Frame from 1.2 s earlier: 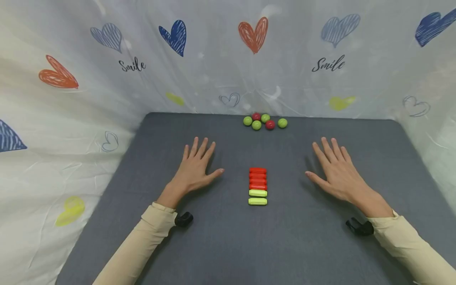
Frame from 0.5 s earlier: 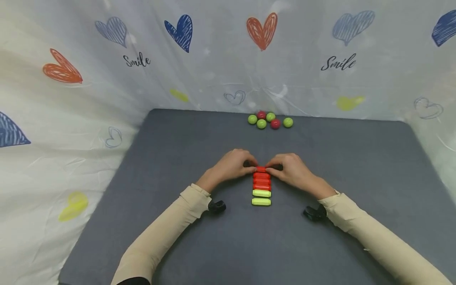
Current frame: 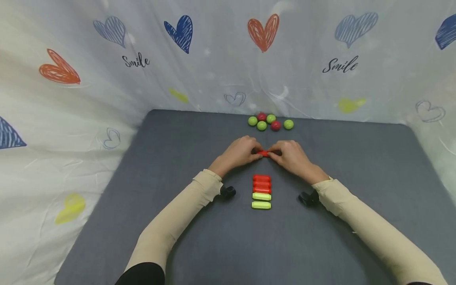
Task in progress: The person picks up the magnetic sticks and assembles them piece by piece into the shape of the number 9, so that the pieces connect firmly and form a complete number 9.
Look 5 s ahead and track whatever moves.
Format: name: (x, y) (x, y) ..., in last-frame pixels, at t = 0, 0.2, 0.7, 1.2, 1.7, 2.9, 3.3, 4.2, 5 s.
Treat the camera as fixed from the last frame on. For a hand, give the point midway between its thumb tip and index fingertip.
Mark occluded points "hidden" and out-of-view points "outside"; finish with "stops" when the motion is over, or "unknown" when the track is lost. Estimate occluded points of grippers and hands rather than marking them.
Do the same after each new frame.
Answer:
green magnetic ball: (289, 124) (289, 124) (289, 124) (291, 139) (280, 147) stops
green magnetic ball: (261, 126) (261, 126) (261, 126) (261, 126) (261, 126) (261, 126) (264, 127) (251, 143) (253, 145)
left hand: (262, 155) (263, 152) (263, 150) (264, 147) (265, 146) (260, 130) (265, 128) (251, 143) (252, 146)
right hand: (266, 154) (269, 147) (287, 123) (288, 138) (279, 147) (275, 147) stops

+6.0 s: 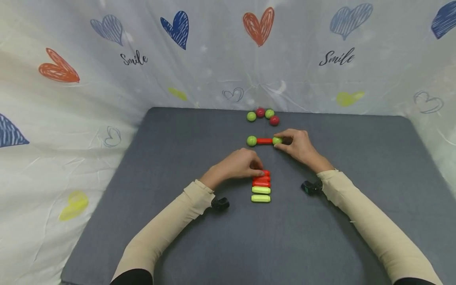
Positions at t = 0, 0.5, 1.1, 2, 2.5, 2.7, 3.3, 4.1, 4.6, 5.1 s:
red magnetic stick: (263, 173) (262, 173) (251, 153) (250, 152) (251, 152) (251, 152) (251, 153) (251, 150) stops
red magnetic ball: (274, 120) (274, 120) (274, 120) (274, 120) (274, 120) (274, 120) (274, 120) (293, 146) (261, 162) (251, 159)
left hand: (262, 173) (262, 174) (249, 154) (250, 150) (251, 152) (250, 152) (250, 152) (251, 149) stops
right hand: (273, 141) (273, 141) (273, 141) (273, 141) (274, 140) (278, 128) (274, 119) (292, 146) (259, 163) (250, 159)

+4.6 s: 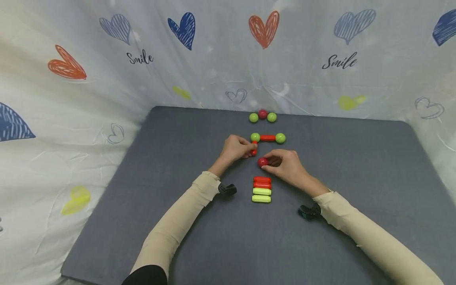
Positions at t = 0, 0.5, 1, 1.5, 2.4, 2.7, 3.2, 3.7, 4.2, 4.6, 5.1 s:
red magnetic stick: (263, 180) (263, 180) (263, 180) (263, 180) (269, 170) (268, 163) (265, 160) stops
red magnetic ball: (263, 162) (253, 159) stops
left hand: (254, 148) (253, 147) (249, 154) (252, 157) (251, 156) (251, 157) (252, 158) (249, 147) (258, 135) stops
right hand: (261, 163) (252, 160) (253, 159) (260, 169) (266, 171) (266, 164) (263, 162) (264, 160) (265, 161) (258, 185) (263, 185)

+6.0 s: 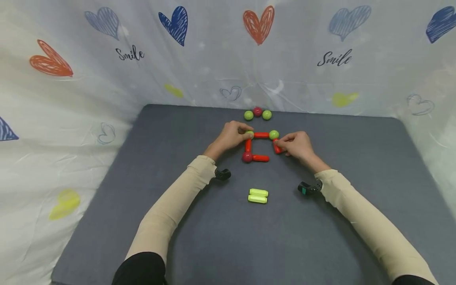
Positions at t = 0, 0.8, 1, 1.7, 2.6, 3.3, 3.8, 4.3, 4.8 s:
green magnetic ball: (267, 115) (267, 115) (267, 115) (267, 115) (267, 115) (276, 115) (286, 145) (274, 159) (274, 159)
left hand: (252, 133) (250, 132) (247, 137) (248, 157) stops
right hand: (275, 144) (275, 144) (274, 143) (275, 145) (272, 114) (275, 113) (285, 144) (272, 159) (280, 147)

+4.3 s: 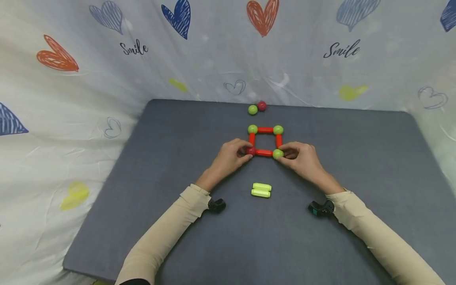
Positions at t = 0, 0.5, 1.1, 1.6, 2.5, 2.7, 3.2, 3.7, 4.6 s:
yellow-green magnetic stick: (262, 187) (262, 187) (262, 187) (262, 187) (262, 187) (262, 187) (261, 186) (262, 186) (281, 165)
right hand: (276, 154) (284, 142) (277, 140) (277, 140) (282, 137) (277, 151) (258, 187) (259, 187) (280, 166)

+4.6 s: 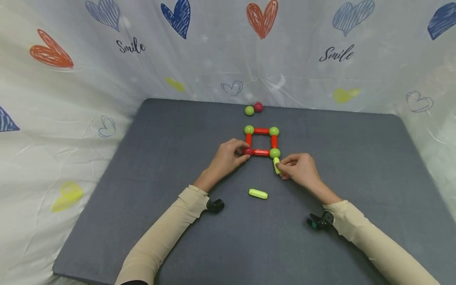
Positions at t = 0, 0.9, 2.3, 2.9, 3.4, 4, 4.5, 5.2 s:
green magnetic ball: (249, 111) (249, 111) (243, 111) (233, 140) (264, 169) (276, 171) stops
left hand: (248, 152) (248, 151) (242, 110) (232, 140) (263, 171) (274, 172) stops
right hand: (277, 167) (274, 165) (274, 166) (275, 163) (272, 158) (273, 158) (274, 158) (275, 171)

